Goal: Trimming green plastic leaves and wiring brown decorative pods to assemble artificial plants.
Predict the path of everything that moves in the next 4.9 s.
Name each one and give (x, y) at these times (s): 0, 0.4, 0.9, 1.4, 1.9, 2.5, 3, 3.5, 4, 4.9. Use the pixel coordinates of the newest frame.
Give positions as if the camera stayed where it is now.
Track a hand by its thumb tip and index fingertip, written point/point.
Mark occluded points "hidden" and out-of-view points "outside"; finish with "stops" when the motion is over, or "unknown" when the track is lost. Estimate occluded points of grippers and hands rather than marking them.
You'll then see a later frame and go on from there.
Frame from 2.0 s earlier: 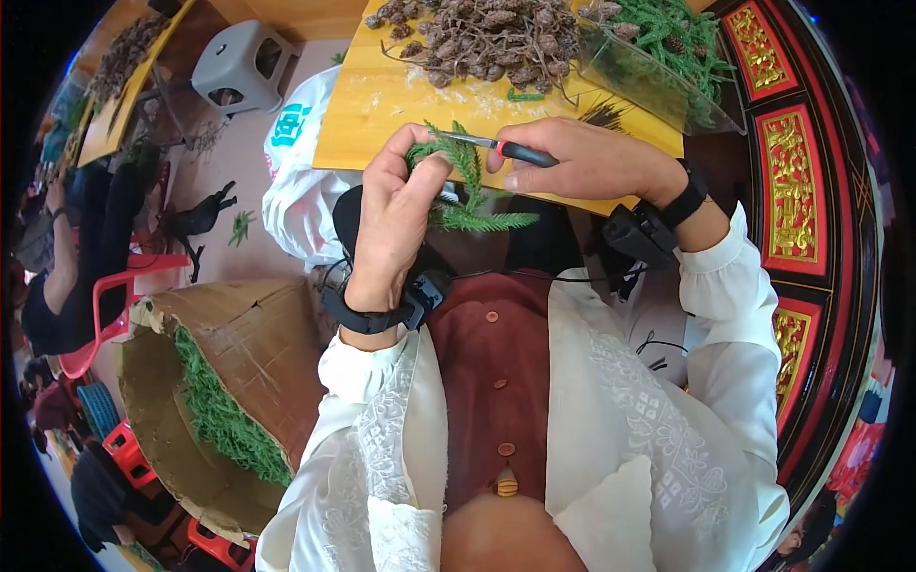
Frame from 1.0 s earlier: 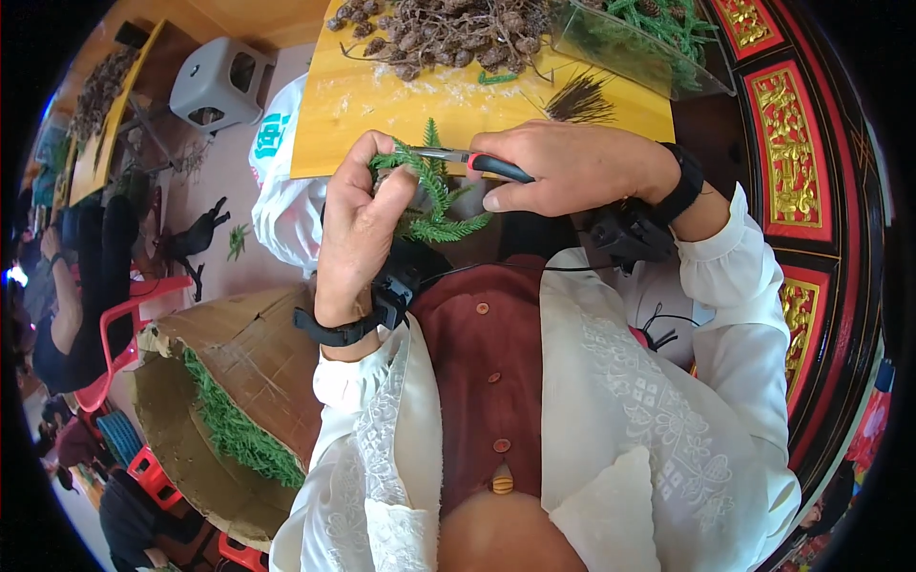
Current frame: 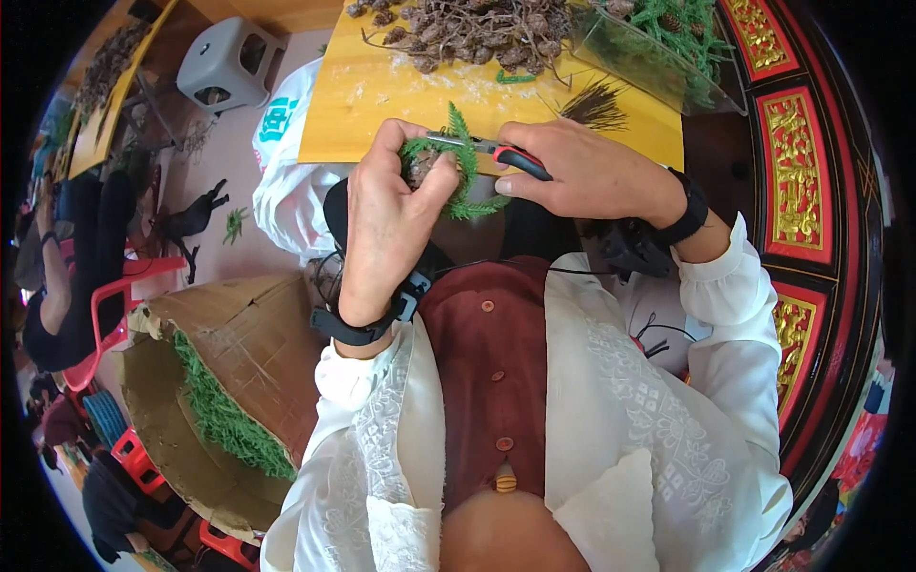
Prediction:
red and black needle-nose pliers: (497, 150) (496, 145) (500, 131) (501, 138) (503, 135) (570, 100) (726, 72) (728, 97) (658, 157) (655, 150)
green plastic leaf sprig with a brown pod: (447, 170) (446, 169) (443, 169) (447, 171) (455, 162) (488, 95) (690, 25) hidden hidden hidden
left hand: (444, 158)/(426, 150) (446, 155)/(434, 147) (441, 152)/(438, 133) (449, 155)/(443, 137) (453, 153)/(449, 130) (424, 156)/(393, 106) (419, 188)/(405, 143) (388, 452)/(375, 410) (426, 359)/(410, 326) (404, 307)/(378, 279)
right hand: (506, 185)/(521, 165) (509, 172)/(521, 150) (505, 160)/(514, 125) (505, 163)/(516, 136) (507, 164)/(521, 140) (569, 118)/(578, 110) (718, 81)/(737, 89) (715, 103)/(743, 109) (644, 159)/(672, 159) (644, 154)/(668, 150)

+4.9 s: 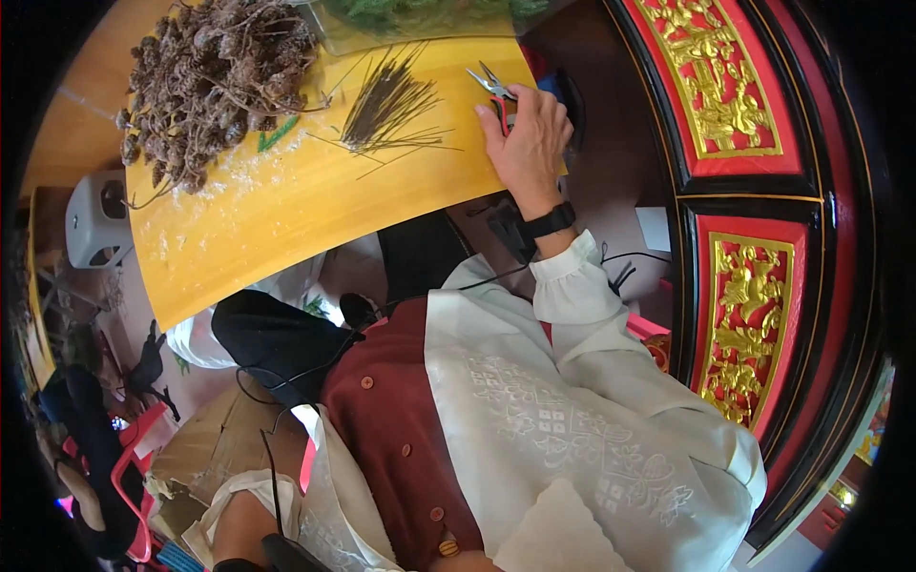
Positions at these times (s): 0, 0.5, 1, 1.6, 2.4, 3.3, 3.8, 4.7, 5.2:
small brown twig with pods: hidden hidden hidden hidden (193, 100) (272, 120) (245, 149) (263, 169) (288, 167)
left hand: (249, 488)/(226, 467) (213, 499)/(193, 484) (279, 160)/(286, 120) (277, 35)/(255, 1) (164, 83)/(184, 76) (257, 123)/(259, 113) (225, 93)/(238, 117) (269, 138)/(265, 145) (279, 178)/(276, 171)
right hand: (484, 111)/(514, 90) (484, 114)/(512, 91) (483, 113)/(514, 90) (485, 111)/(514, 91) (483, 110)/(514, 81) (302, 120)/(290, 85) (262, 93)/(268, 93) (289, 118)/(264, 97) (302, 170)/(328, 159)

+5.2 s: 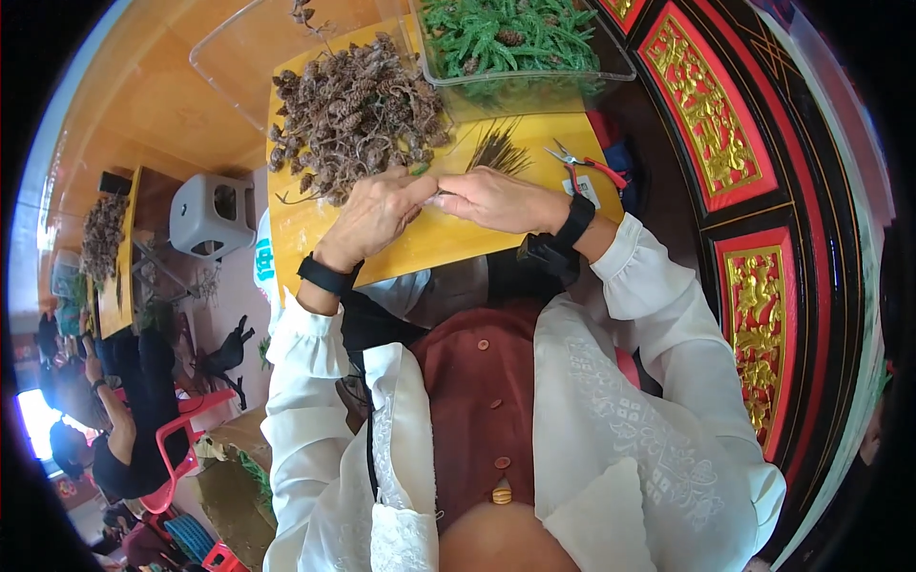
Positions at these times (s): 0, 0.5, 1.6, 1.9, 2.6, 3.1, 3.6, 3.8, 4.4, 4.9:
small brown twig with pods: (426, 197) (379, 186) (420, 186) (407, 190) (384, 201) (395, 216) (390, 218) (382, 219) (356, 216) (354, 230)
left hand: (418, 204)/(417, 198) (389, 178)/(380, 163) (421, 175)/(417, 175) (410, 166)/(407, 179) (383, 169)/(382, 171) (402, 205)/(395, 200) (401, 197)/(397, 207) (388, 188)/(390, 198) (334, 191)/(318, 190) (338, 220)/(322, 218)
right hand: (438, 200)/(455, 196) (514, 134)/(506, 150) (440, 170)/(435, 154) (428, 173)/(429, 159) (423, 162)/(405, 166) (409, 217)/(406, 199) (410, 210)/(415, 196) (391, 205)/(401, 222) (401, 175)/(418, 185) (411, 170)/(426, 166)

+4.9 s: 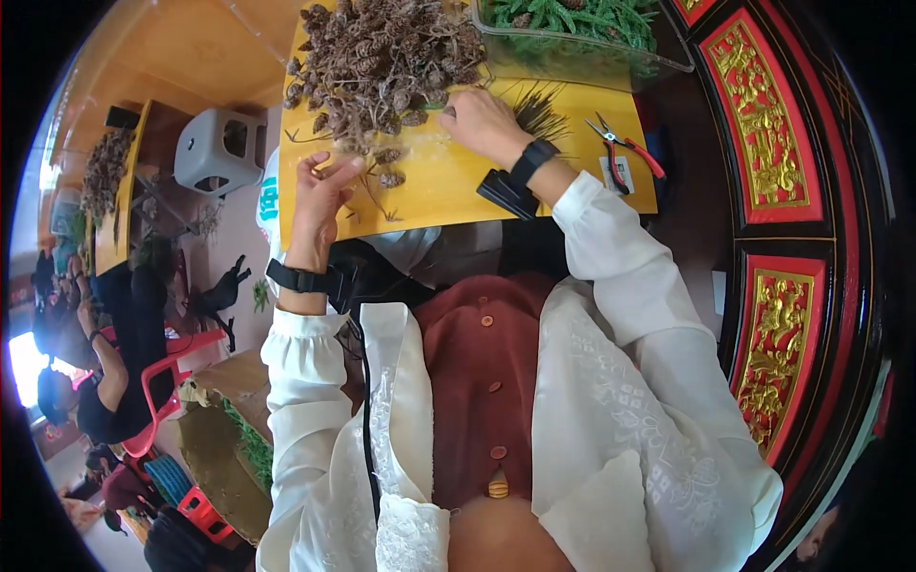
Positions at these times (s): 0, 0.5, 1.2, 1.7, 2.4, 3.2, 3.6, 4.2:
small brown twig with pods: (371, 173) (381, 175) (390, 170) (388, 177) (375, 151) (366, 153) (321, 137) (263, 1)
left hand: (355, 161)/(337, 157) (380, 182)/(363, 168) (384, 151)/(384, 160) (390, 148)/(384, 150) (365, 118)/(373, 131) (351, 113)/(358, 137) (295, 89)/(309, 127) outside/(254, 3)
right hand: (441, 118)/(457, 116) (435, 118)/(441, 91) (402, 152)/(407, 137) (404, 156)/(417, 150) (386, 139)/(397, 142) (386, 111)/(399, 147) (457, 84)/(426, 94) (455, 88)/(455, 114)

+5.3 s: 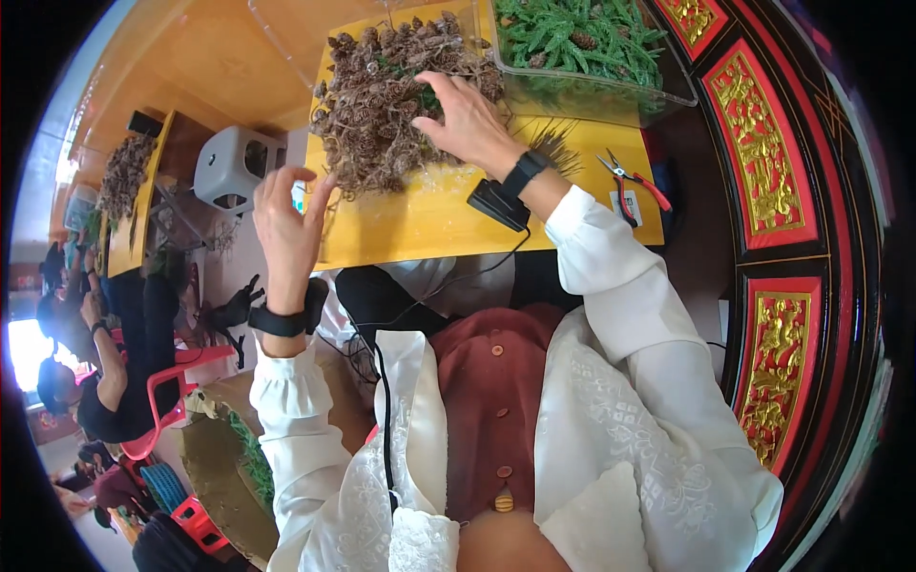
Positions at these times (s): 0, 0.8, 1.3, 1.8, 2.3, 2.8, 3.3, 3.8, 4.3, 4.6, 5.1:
tangled brown branch with many pods: (384, 150) (423, 154) (418, 164) (397, 175) (397, 177) (393, 183) (387, 186) (385, 190) (416, 183) stops
left hand: (323, 174)/(305, 180) (407, 117)/(412, 103) (406, 126)/(417, 125) (393, 133)/(403, 144) (383, 132)/(384, 158) (395, 136)/(398, 141) (394, 142)/(394, 142) (388, 154)/(381, 155) (414, 168)/(388, 154) (418, 165)/(395, 137) (426, 145)/(423, 129)
right hand: (426, 117)/(427, 84) (428, 112)/(420, 103) (435, 114)/(426, 107) (412, 150)/(410, 127) (415, 113)/(400, 121) (391, 129)/(385, 112) (403, 140)/(411, 151) (432, 66)/(428, 87) (465, 131)/(472, 116) (452, 154)/(458, 136) (432, 129)/(427, 115)

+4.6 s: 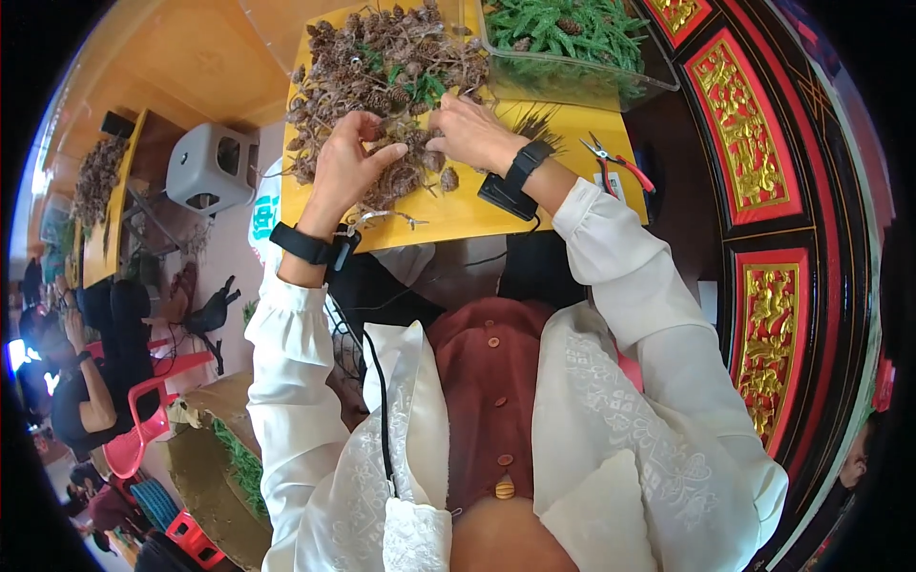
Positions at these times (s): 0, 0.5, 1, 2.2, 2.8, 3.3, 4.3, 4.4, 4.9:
tangled brown branch with many pods: (399, 166) (396, 164) (380, 163) (388, 165) (380, 169) (371, 165) (380, 172) stops
left hand: (400, 150)/(375, 123) (408, 129)/(404, 114) (391, 117)/(387, 113) (380, 123)/(369, 127) (379, 126)/(372, 123) (356, 116)/(355, 113) (373, 121)/(369, 122) (372, 122)/(368, 124) (362, 123)/(362, 123)
right hand: (433, 139)/(439, 121) (415, 112)/(410, 98) (400, 111)/(405, 105) (383, 99)/(370, 84) (388, 117)/(408, 132) (417, 117)/(434, 100) (390, 126)/(385, 109) (390, 125)/(386, 110) (414, 68)/(415, 88)

